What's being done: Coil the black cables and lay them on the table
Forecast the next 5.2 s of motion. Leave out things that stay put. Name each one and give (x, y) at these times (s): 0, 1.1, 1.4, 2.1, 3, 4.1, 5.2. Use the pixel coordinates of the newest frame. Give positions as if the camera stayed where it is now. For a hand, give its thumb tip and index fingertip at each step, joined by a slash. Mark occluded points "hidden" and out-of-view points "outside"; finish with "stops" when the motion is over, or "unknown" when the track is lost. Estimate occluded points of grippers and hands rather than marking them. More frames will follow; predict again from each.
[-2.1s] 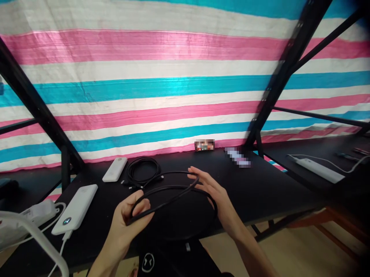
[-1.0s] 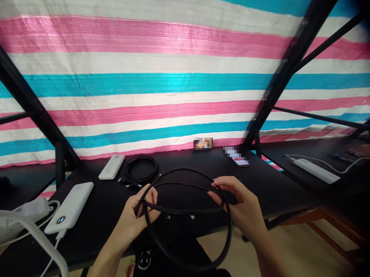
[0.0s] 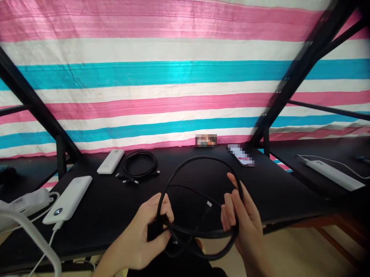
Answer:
black cable with connector ends: (198, 215) (188, 179) (185, 175) (175, 164) (154, 202) (174, 196) (191, 239)
left hand: (168, 225)/(168, 230) (164, 175)/(165, 184) (157, 176)/(156, 181) (148, 178)/(140, 200) (101, 181)/(100, 205) (142, 197)/(156, 194) (188, 262)/(188, 269)
right hand: (231, 190)/(226, 173) (215, 180)/(212, 172) (220, 175)/(216, 169) (218, 173)/(216, 166) (192, 200)/(193, 222) (210, 186)/(201, 179) (200, 222)/(206, 238)

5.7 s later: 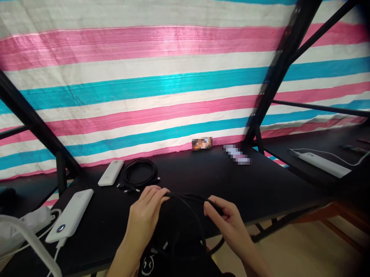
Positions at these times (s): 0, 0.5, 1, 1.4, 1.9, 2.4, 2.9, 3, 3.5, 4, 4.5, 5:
black cable with connector ends: (188, 215) (203, 213) (209, 259) (194, 238) (193, 221) (208, 204) (200, 213) (202, 209) (199, 212) (200, 223) (201, 204) (181, 205)
left hand: (163, 198)/(169, 193) (147, 193)/(150, 190) unknown
right hand: (203, 205)/(208, 219) (263, 192)/(252, 205) (232, 250)/(228, 268) (211, 231)/(208, 242) (210, 208)/(203, 212) (230, 197)/(223, 200) (223, 204)/(215, 209) (220, 201)/(213, 207) (216, 208)/(210, 214) (219, 228)/(214, 231) (221, 192)/(215, 188) (193, 202)/(193, 199)

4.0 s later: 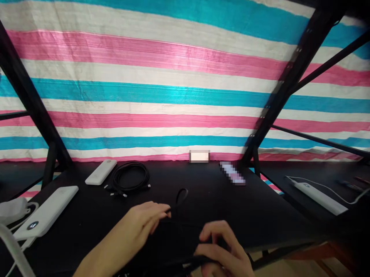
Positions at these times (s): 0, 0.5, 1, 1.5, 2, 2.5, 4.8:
black cable with connector ends: (182, 242) (186, 221) (165, 219) (185, 215) (186, 207) (185, 204) (212, 215)
left hand: (159, 213)/(171, 210) (181, 237)/(173, 236) (144, 191)/(143, 203) (165, 210)/(164, 212) (173, 204)/(178, 208) (167, 193)/(177, 199) (181, 199)/(183, 200)
right hand: (201, 252)/(195, 254) (209, 211)/(204, 205) (179, 217)/(179, 214) (207, 206)/(212, 227) (210, 205)/(205, 208) (201, 194)/(200, 192) unknown

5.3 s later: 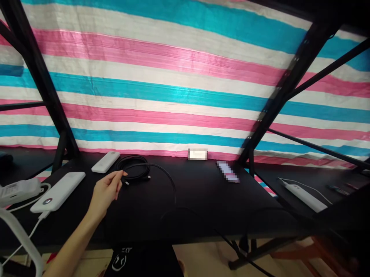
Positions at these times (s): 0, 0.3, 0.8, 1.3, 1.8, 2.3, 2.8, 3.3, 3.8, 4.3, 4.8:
black cable with connector ends: (185, 209) (183, 218) (180, 201) (167, 205) (176, 195) (164, 196) (162, 210) (156, 218) (153, 223) (144, 218) (167, 196)
left hand: (124, 171)/(127, 175) (119, 175)/(125, 177) (163, 198)/(169, 200) (158, 199)/(158, 190) (150, 192)/(149, 186) (147, 193)/(153, 180) (149, 210)/(153, 201) (152, 218)/(154, 215) (140, 236)/(161, 235) (130, 218)/(134, 217) (131, 192)/(135, 188)

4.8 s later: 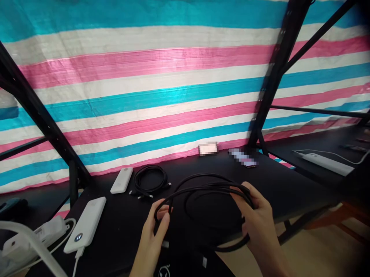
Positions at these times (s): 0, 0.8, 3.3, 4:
black cable with connector ends: (205, 202) (187, 209) (250, 242) (226, 211)
left hand: (167, 208)/(166, 201) (169, 205)/(170, 211) (221, 240)/(220, 238) (161, 233)/(156, 241)
right hand: (228, 188)/(239, 203) (200, 206)/(194, 195) (271, 208)/(280, 233) (242, 179)/(248, 189)

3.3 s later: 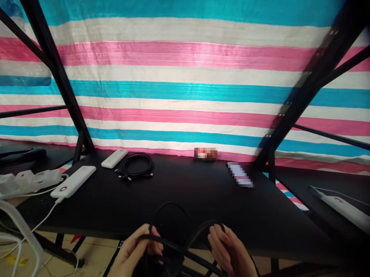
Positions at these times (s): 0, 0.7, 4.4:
black cable with connector ends: (180, 245) (182, 213) outside
left hand: (148, 228)/(157, 230) (114, 206)/(112, 212) outside
right hand: (220, 224)/(222, 253) (217, 191)/(219, 202) outside

